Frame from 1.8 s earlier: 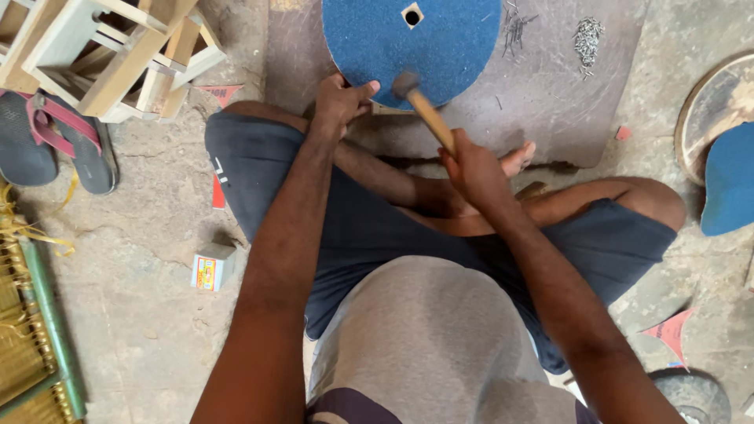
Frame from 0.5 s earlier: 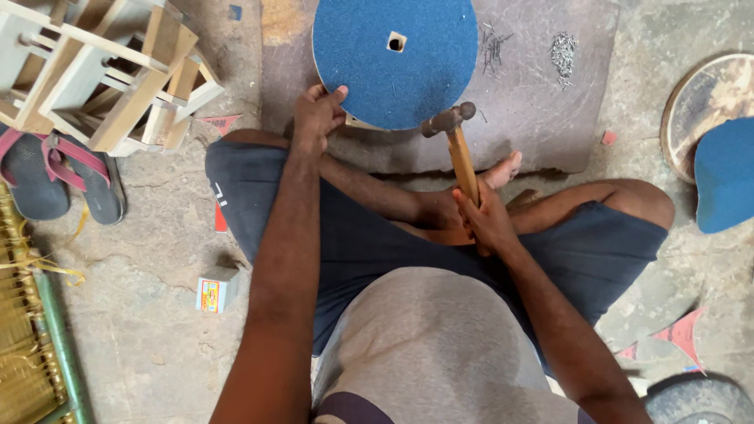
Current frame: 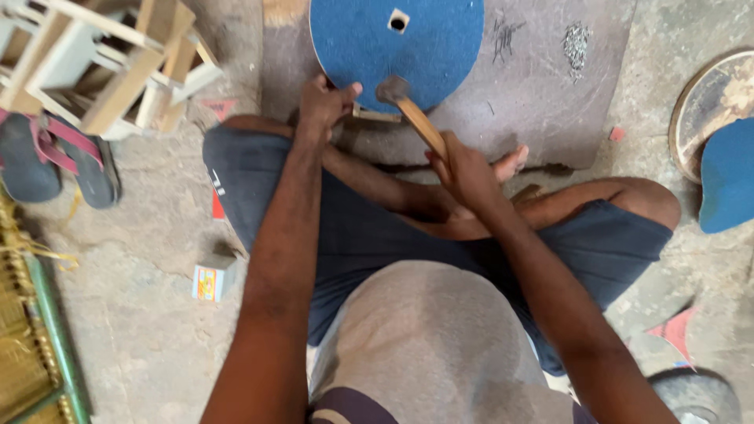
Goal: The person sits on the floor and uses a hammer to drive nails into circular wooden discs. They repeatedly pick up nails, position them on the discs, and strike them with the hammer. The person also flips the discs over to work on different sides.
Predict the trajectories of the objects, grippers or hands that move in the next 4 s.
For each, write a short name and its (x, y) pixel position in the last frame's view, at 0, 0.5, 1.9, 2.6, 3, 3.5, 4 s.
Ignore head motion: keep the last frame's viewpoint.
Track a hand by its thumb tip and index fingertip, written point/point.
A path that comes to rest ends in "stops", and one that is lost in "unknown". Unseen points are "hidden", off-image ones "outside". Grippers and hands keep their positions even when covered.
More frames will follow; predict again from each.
wooden-handled ball-peen hammer: (418, 121) (446, 97) (425, 85) (431, 92) (427, 100) (423, 111) (421, 118)
right hand: (429, 156)/(438, 138) (441, 142)/(448, 128) (443, 127)/(449, 117) (433, 141)/(446, 132) (436, 139)/(450, 132) (434, 149)/(446, 139) (444, 141)/(455, 126)

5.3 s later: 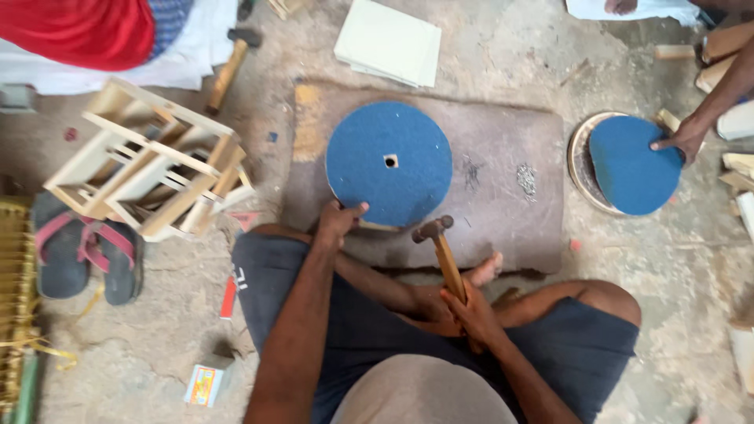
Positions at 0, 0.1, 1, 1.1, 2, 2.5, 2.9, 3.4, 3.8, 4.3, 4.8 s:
wooden-handled ball-peen hammer: (449, 266) (455, 265) (381, 205) (382, 204) (372, 207) (428, 240) (445, 241) (413, 220) (393, 216) (381, 218) (412, 219)
left hand: (364, 205)/(356, 200) (367, 208)/(359, 203) (359, 198)/(350, 193) (358, 198)/(350, 193) (360, 200)/(353, 193) (358, 187)/(352, 191) (351, 178)/(347, 178) (366, 203)/(360, 200) (365, 205)/(358, 200) (363, 203)/(357, 198) (362, 206)/(345, 198)
right hand: (444, 293)/(446, 292) (449, 293)/(453, 290) (417, 243)/(423, 234) (420, 244)/(426, 234) (422, 242)/(430, 239) (452, 279)/(457, 285) (449, 283)/(454, 286) (437, 259)/(445, 251) (438, 243)/(446, 236) (433, 248)/(443, 241) (444, 258)/(454, 258)

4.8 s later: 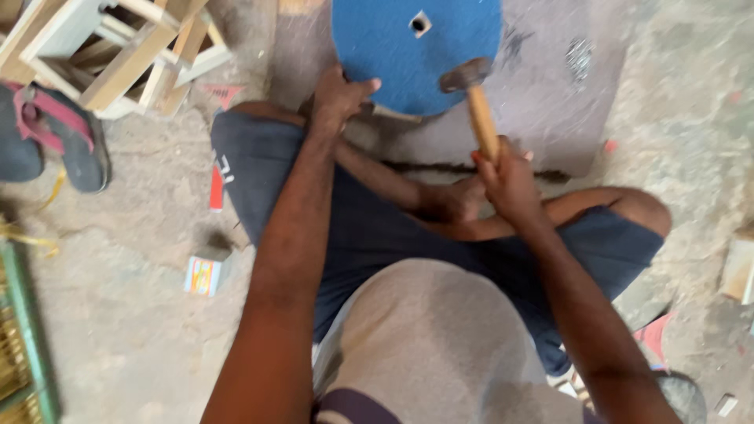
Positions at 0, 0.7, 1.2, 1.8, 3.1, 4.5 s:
wooden-handled ball-peen hammer: (481, 117) (473, 178) (481, 174) stops
blue-topped wooden disc with square center hole: (418, 25) (407, 8) (417, 13) stops
left hand: (372, 81)/(349, 69) (393, 114)/(394, 75) (387, 83)/(378, 49) (374, 38)/(346, 3) outside (743, 126)/outside
right hand: (471, 156)/(483, 156) (449, 173)/(450, 175) (626, 192)/(636, 175) (641, 183)/(636, 196) (636, 187)/(642, 178) (603, 192)/(618, 184)

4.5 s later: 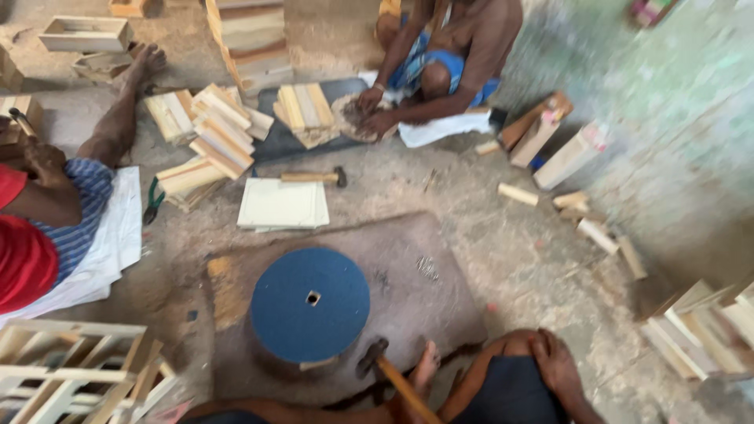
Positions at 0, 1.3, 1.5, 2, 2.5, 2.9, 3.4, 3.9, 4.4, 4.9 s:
small dark nail: hidden hidden hidden hidden (407, 320) (410, 322) (425, 319) hidden hidden hidden
left hand: (419, 315)/(397, 261) (285, 213)/(261, 199) (219, 200)/(199, 199) (279, 330)/(263, 341) (276, 338)/(259, 338) (275, 342)/(265, 342) (275, 338)/(272, 336) (251, 356)/(231, 350) outside outside
right hand: (531, 338)/(539, 324) (534, 337)/(530, 322) (536, 341)/(542, 333) (520, 330)/(530, 319) (419, 330)/(421, 321) (410, 331)/(414, 328) (424, 323)/(427, 320) (440, 279)/(454, 266) (417, 265)/(434, 242) (434, 250)/(448, 235)

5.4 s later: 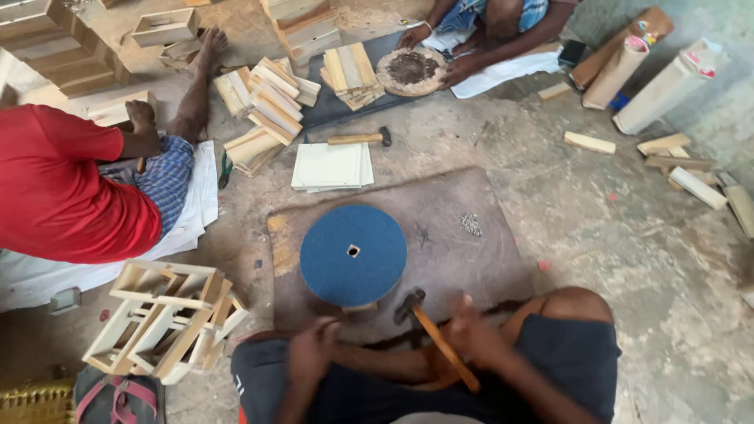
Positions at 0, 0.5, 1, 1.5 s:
wooden-handled ball-peen hammer: (438, 339) (410, 342) (224, 363) (250, 258)
left hand: (334, 329)/(330, 324) (397, 333)/(404, 324) (200, 271)/(219, 303) (303, 235)/(276, 258)
right hand: (454, 324)/(451, 297) (449, 410)/(444, 358) (449, 302)/(434, 272) (365, 216)/(357, 200)

